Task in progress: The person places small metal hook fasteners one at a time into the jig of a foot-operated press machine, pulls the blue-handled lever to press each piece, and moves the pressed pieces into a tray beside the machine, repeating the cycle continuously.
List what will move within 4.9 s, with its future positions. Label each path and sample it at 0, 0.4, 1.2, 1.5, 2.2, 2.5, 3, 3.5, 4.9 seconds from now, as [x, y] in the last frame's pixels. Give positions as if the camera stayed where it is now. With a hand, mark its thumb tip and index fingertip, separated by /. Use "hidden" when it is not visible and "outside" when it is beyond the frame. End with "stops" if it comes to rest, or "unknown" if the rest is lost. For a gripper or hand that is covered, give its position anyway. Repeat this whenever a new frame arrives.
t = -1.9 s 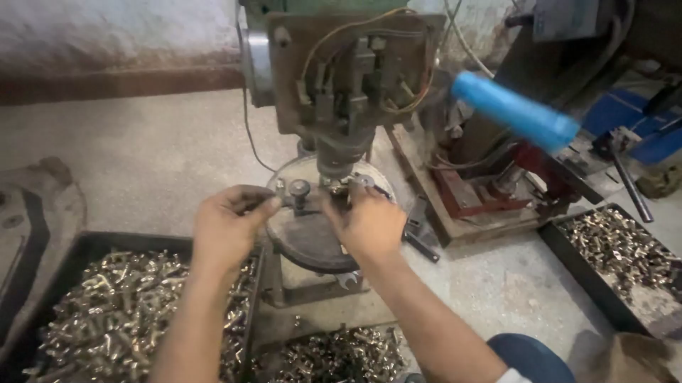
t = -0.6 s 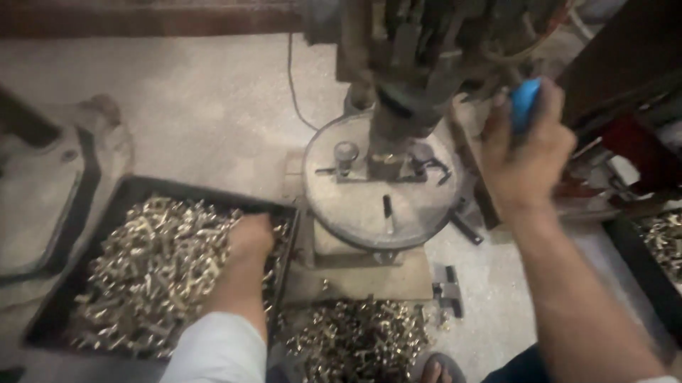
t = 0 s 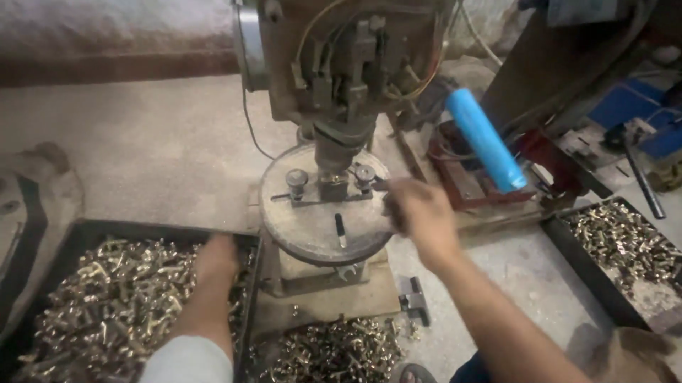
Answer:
blue-handled press lever: [485, 140] [485, 140] [485, 140] [537, 109] [449, 128] [462, 147] [546, 109] [546, 109] [427, 146]
small metal hook fastener: [335, 179] [349, 183] hidden hidden hidden hidden hidden hidden hidden
small metal hook fastener: hidden [183, 182] [336, 182] [343, 170] [349, 177] [349, 177] [344, 180] hidden hidden
small metal hook fastener: hidden hidden hidden hidden hidden hidden hidden [233, 174] [344, 185]
left hand: [230, 246]/[229, 244] [168, 183]/[176, 181] [334, 204]/[330, 188] [341, 177]/[322, 188] [228, 273]/[229, 273] [237, 263]/[233, 265] [227, 263]/[225, 257] [222, 167]/[233, 157] [223, 284]/[212, 270]
right hand: [399, 176]/[383, 190] [333, 197]/[364, 201] [414, 197]/[421, 193] [526, 136]/[544, 111] [433, 127]/[456, 108] [441, 133]/[446, 125] [328, 196]/[361, 200] [388, 210]/[395, 198] [428, 143]/[442, 130]

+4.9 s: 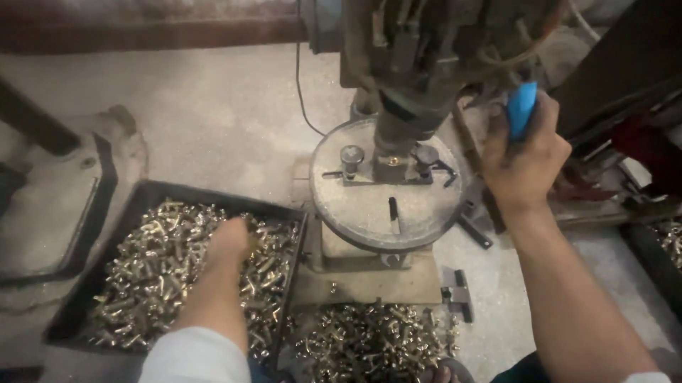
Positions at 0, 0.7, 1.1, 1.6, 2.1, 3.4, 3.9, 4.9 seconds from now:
blue-handled press lever: [521, 110] outside outside outside outside [545, 103] [649, 40] [531, 113]
small metal hook fastener: [394, 161] [394, 161] [389, 185] hidden hidden hidden hidden hidden
small metal hook fastener: hidden hidden hidden [352, 195] [395, 157] [414, 152] [390, 144] hidden
small metal hook fastener: hidden hidden hidden hidden hidden [237, 174] [323, 148] [383, 166]
left hand: [264, 243]/[254, 229] [270, 220]/[272, 220] [262, 219]/[263, 221] [338, 193]/[336, 183] [247, 210]/[241, 197] [234, 186]/[233, 180] [322, 156]/[324, 146] [231, 197]/[224, 189]
right hand: [504, 114]/[524, 99] [393, 170]/[413, 159] [397, 195]/[418, 190] [362, 223]/[357, 192] [395, 182]/[398, 172] [531, 97]/[565, 78] [366, 156]/[404, 150] [516, 139]/[528, 129]

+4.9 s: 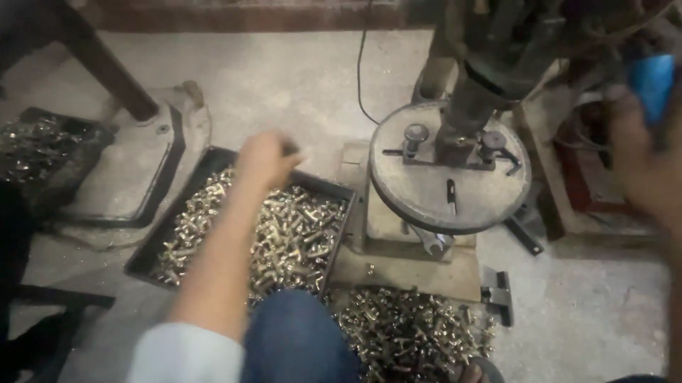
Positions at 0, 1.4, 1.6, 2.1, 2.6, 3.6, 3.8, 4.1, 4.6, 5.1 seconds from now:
blue-handled press lever: [652, 87] outside outside outside [681, 71] outside stops
small metal hook fastener: hidden [468, 138] [502, 127] [499, 126] [499, 126] [532, 193] hidden hidden hidden hidden
small metal hook fastener: hidden hidden hidden hidden hidden [517, 121] [549, 132] [520, 128] [548, 169] [530, 126]
left hand: [306, 159]/[300, 152] [449, 156]/[447, 143] [492, 147]/[480, 140] [358, 142]/[344, 136] [272, 232]/[265, 222] [471, 144]/[466, 126] [501, 160]/[504, 145] [465, 149]/[463, 140] [484, 193]/[481, 162] [479, 158]/[485, 149]
right hand: [623, 120]/[641, 109] [493, 162]/[526, 161] [665, 112]/outside outside [644, 70]/outside [547, 182]/[561, 178] [611, 185]/[625, 173] [613, 195]/[630, 169] [510, 203]/[520, 164] [536, 181]/[545, 144]

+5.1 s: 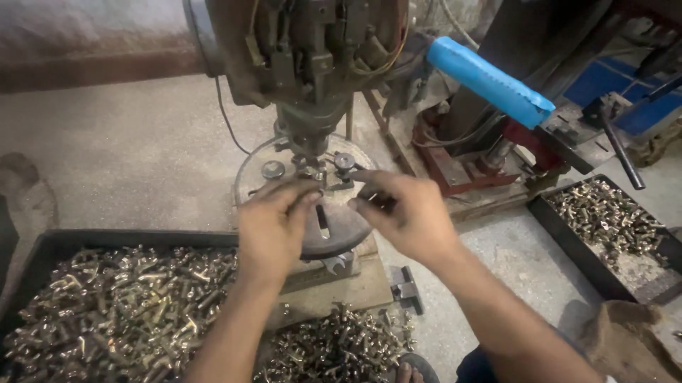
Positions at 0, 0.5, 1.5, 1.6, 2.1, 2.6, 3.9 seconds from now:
blue-handled press lever: [490, 82] [490, 82] [407, 110] [415, 111] [483, 31] [483, 31] [406, 123]
small metal hook fastener: [312, 174] [314, 158] [294, 163] [294, 163] [294, 163] hidden hidden
small metal hook fastener: hidden hidden hidden hidden [170, 152] [308, 177] [308, 184]
left hand: [314, 198]/[317, 189] [307, 168]/[296, 171] [219, 268]/[223, 265] [212, 262]/[216, 262] [156, 157]/[167, 148] [309, 205]/[306, 188] [194, 271]/[195, 267]
right hand: [358, 207]/[355, 175] [400, 169]/[402, 151] [399, 119]/[412, 87] [408, 109]/[423, 81] [301, 176]/[321, 173] [339, 222]/[362, 209] [384, 121]/[399, 104]

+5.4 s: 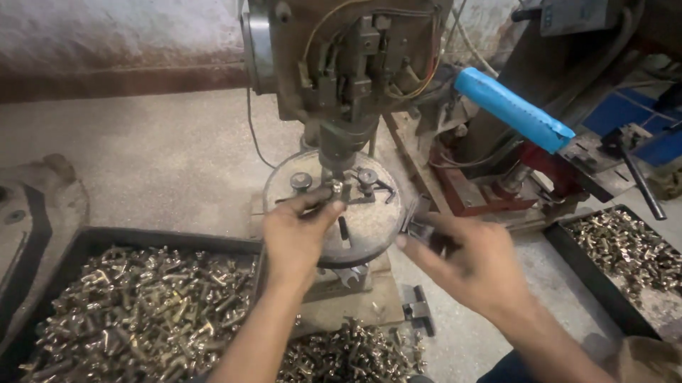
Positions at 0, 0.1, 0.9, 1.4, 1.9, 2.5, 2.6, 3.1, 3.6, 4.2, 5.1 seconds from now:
blue-handled press lever: [513, 110] [513, 110] [425, 136] [438, 129] [503, 113] [503, 113] [503, 113] [456, 130] [437, 135] [536, 82] [492, 113]
small metal hook fastener: hidden hidden hidden hidden [205, 228] [335, 186] [333, 179] [339, 190] [339, 190] [339, 190] hidden
small metal hook fastener: hidden hidden hidden hidden hidden hidden hidden hidden hidden [230, 181] [325, 189]
left hand: [339, 207]/[330, 192] [346, 195]/[333, 187] [208, 278]/[203, 267] [241, 286]/[250, 275] [214, 237]/[205, 237] [336, 201]/[326, 198] [337, 190]/[321, 195] [220, 221]/[211, 222] [242, 285]/[242, 282] [230, 198]/[229, 187] [324, 201]/[309, 198]
right hand: [399, 245]/[416, 217] [415, 241]/[428, 211] [412, 140]/[427, 126] [454, 126]/[453, 117] [311, 198]/[340, 196] [398, 259]/[410, 231] [409, 254]/[418, 223] [442, 144]/[468, 124] [421, 128]/[439, 110] [334, 202]/[363, 209] [472, 149]/[480, 126]

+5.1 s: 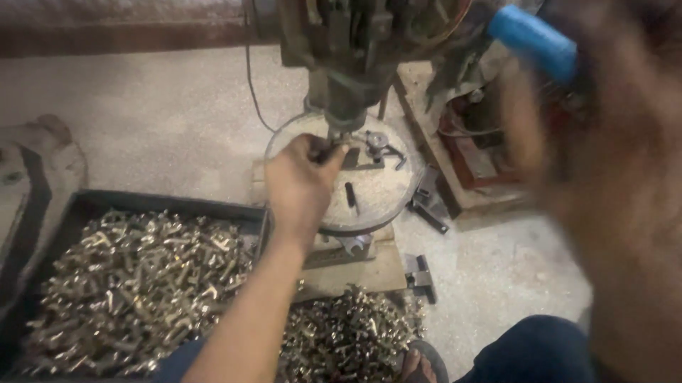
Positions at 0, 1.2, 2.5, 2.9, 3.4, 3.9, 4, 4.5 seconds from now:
blue-handled press lever: [546, 48] [531, 85] [564, 24] [564, 24] [564, 24] [564, 24] [564, 24] [498, 40]
small metal hook fastener: hidden hidden [297, 145] [364, 157] [360, 187] [363, 138] [358, 127] [354, 142]
left hand: [340, 151]/[326, 147] [234, 239]/[236, 233] [292, 154]/[293, 141] [355, 158]/[350, 148] [339, 191]/[337, 177] [284, 151]/[279, 144] [275, 145]/[270, 138] [236, 177]/[227, 174]
right hand: [519, 85]/[532, 57] [523, 98]/[469, 118] [326, 160]/[363, 158] [415, 193]/[435, 178] [368, 201]/[370, 183] [368, 164]/[368, 152] [367, 150]/[370, 140] [518, 110]/[527, 86]

